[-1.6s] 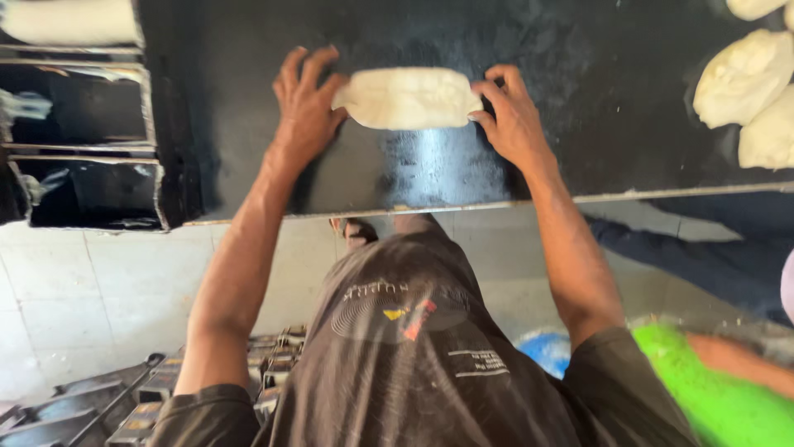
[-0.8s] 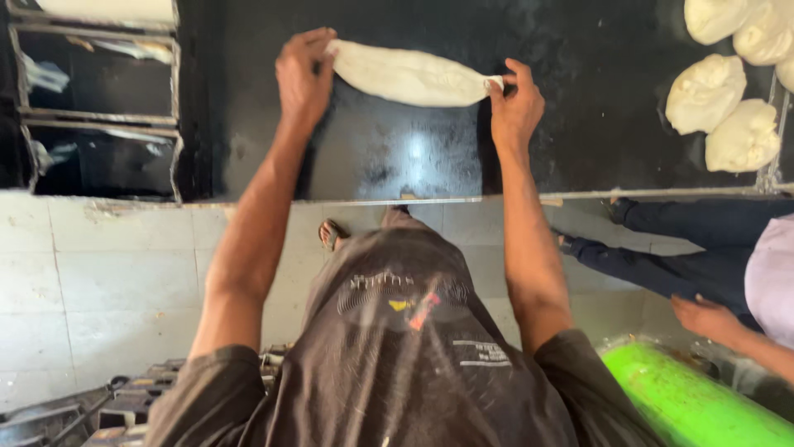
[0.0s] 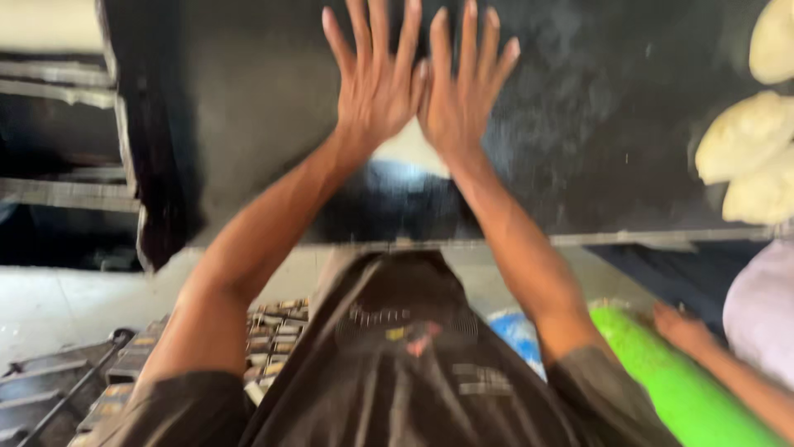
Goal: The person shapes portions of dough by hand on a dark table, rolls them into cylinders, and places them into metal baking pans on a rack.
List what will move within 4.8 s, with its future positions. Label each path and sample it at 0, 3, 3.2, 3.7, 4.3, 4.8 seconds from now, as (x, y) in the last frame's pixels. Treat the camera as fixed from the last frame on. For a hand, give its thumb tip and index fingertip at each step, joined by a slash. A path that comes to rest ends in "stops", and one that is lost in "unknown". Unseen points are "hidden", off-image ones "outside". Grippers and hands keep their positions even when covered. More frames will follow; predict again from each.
white dough portion: (411, 139) (456, 86) (431, 137) (398, 145) (403, 165) (198, 141)
left hand: (428, 77)/(417, 15) (464, 108)/(458, 41) (424, 199)/(441, 125) (439, 152)/(434, 98) (369, 162)/(389, 129) (180, 132)/(186, 95)
right hand: (425, 73)/(437, 26) (458, 68)/(472, 34) (415, 177)/(443, 116) (433, 130)/(456, 98) (428, 203)/(437, 153) (255, 168)/(248, 116)

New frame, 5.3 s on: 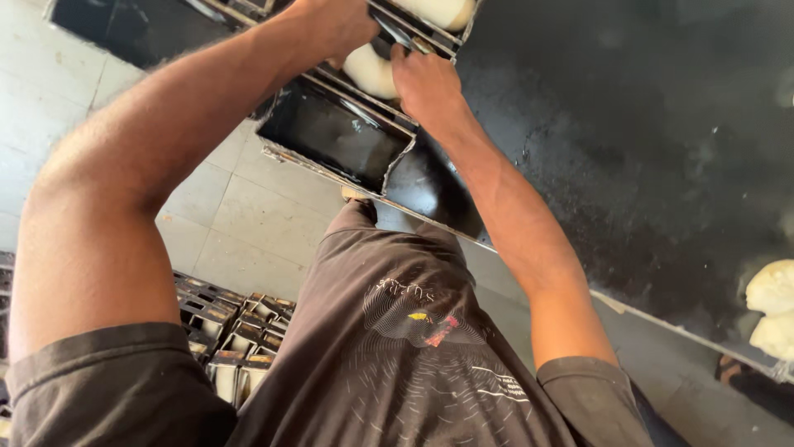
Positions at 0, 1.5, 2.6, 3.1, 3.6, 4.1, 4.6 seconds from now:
white dough portion: (370, 70) (445, 42) stops
white dough portion: hidden hidden (618, 187) outside (638, 164) (636, 170) (592, 179)
left hand: (329, 60)/(344, 40) (485, 199)/(483, 178) (630, 154)/(626, 150) (521, 155)/(518, 134) (564, 161)/(553, 132) (688, 121)/(685, 61) (577, 230)/(604, 165)

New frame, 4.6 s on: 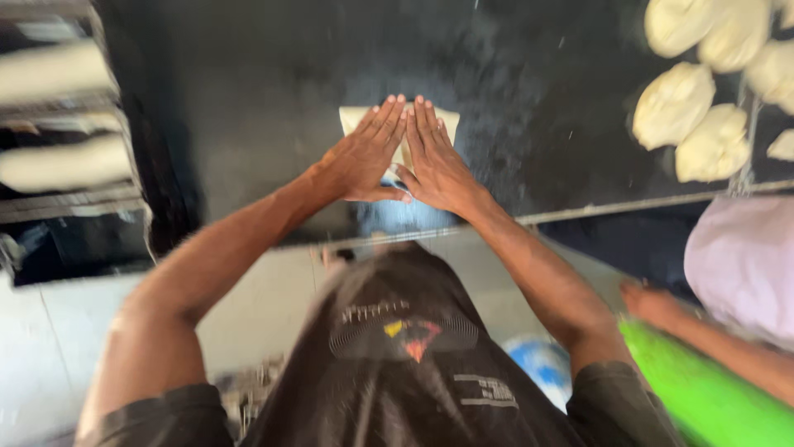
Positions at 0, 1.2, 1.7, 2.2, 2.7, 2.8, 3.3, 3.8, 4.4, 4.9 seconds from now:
white dough portion: (398, 133) (400, 77) (418, 78) (434, 77) (419, 98) (426, 95) (402, 56) (397, 63) (399, 97) (385, 122)
left hand: (406, 192)/(403, 112) (415, 119)/(417, 73) (289, 113)/(304, 104) (373, 1)/outside (354, 97)/(353, 70) (362, 92)/(352, 68) (313, 42)/(309, 25) (407, 100)/(398, 39) (417, 31)/outside (387, 211)/(383, 126)
right hand: (397, 164)/(414, 111) (423, 85)/(429, 76) (343, 21)/(361, 14) (524, 23)/(509, 25) (488, 103)/(495, 85) (494, 99)/(498, 84) (493, 81)/(494, 62) (386, 94)/(407, 43) (412, 34)/outside (369, 182)/(396, 126)

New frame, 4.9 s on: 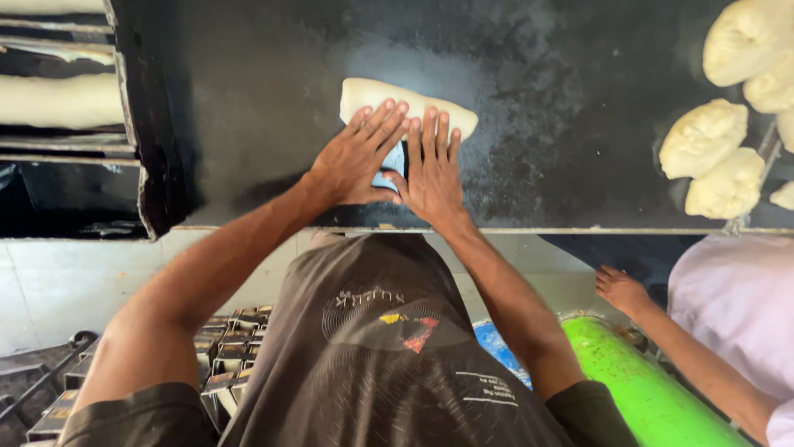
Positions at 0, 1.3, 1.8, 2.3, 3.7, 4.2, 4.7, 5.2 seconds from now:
white dough portion: (408, 110) (498, 51) (485, 47) (473, 44) (449, 125) (425, 121) (262, 150) (170, 135)
left hand: (401, 201)/(407, 114) (316, 227)/(318, 212) (326, 212)/(329, 203) (418, 116)/(414, 82) (453, 150)/(458, 33) (383, 130)/(398, 101) (192, 176)/(189, 151) (128, 158)/(125, 126)
right hand: (384, 170)/(418, 116) (466, 8)/outside unknown

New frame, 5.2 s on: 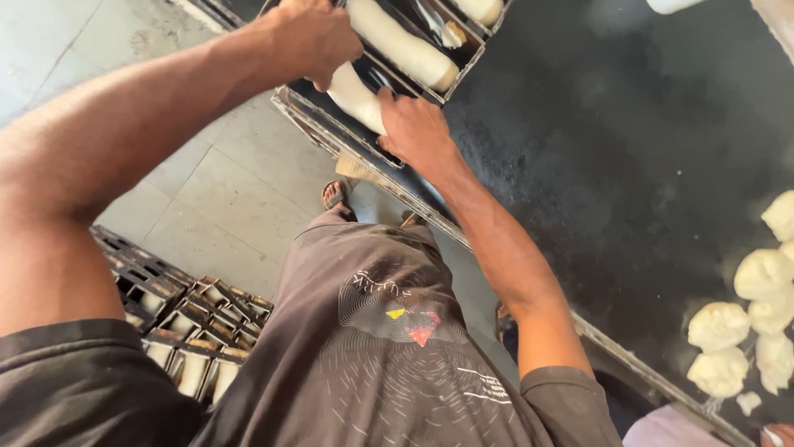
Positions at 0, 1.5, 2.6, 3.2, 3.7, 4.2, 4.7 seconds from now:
white dough portion: (403, 45) (403, 45) outside outside stops
white dough portion: (356, 97) (372, 202) outside outside stops
four-compartment metal loaf pan: (403, 50) (403, 50) outside outside stops
four-compartment metal loaf pan: hidden hidden hidden hidden hidden (674, 141) outside
left hand: (315, 90)/(333, 67) (346, 220)/(314, 222) outside (367, 419)/(368, 424) (355, 365)/(351, 360) (512, 129)/(443, 113) (558, 177)/(512, 134)

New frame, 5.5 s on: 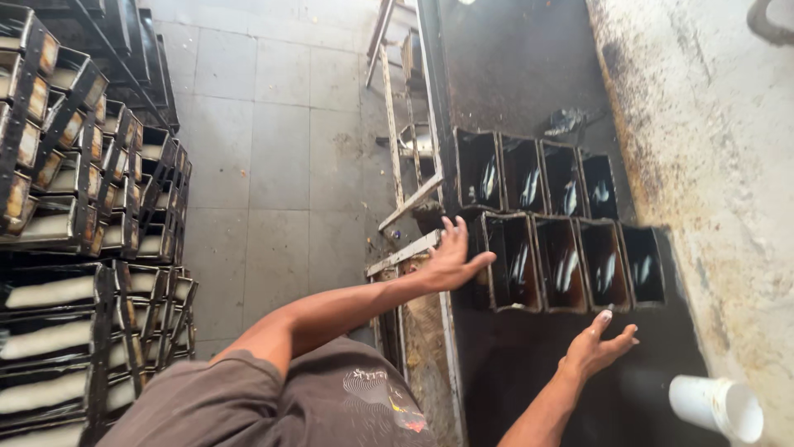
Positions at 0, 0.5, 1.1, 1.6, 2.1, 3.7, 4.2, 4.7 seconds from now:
white dough portion: hidden hidden outside outside outside (544, 413) (514, 359) (522, 363)
left hand: (490, 260)/(456, 218) (290, 293)/(281, 272) (474, 287)/(484, 284) (497, 304)/(511, 293) (504, 296)/(517, 284) (521, 326)/(525, 319) (430, 262)/(439, 244) (534, 328)/(545, 285)
right hand: (606, 314)/(634, 326) (547, 371)/(579, 386) (473, 348)/(510, 350) unknown

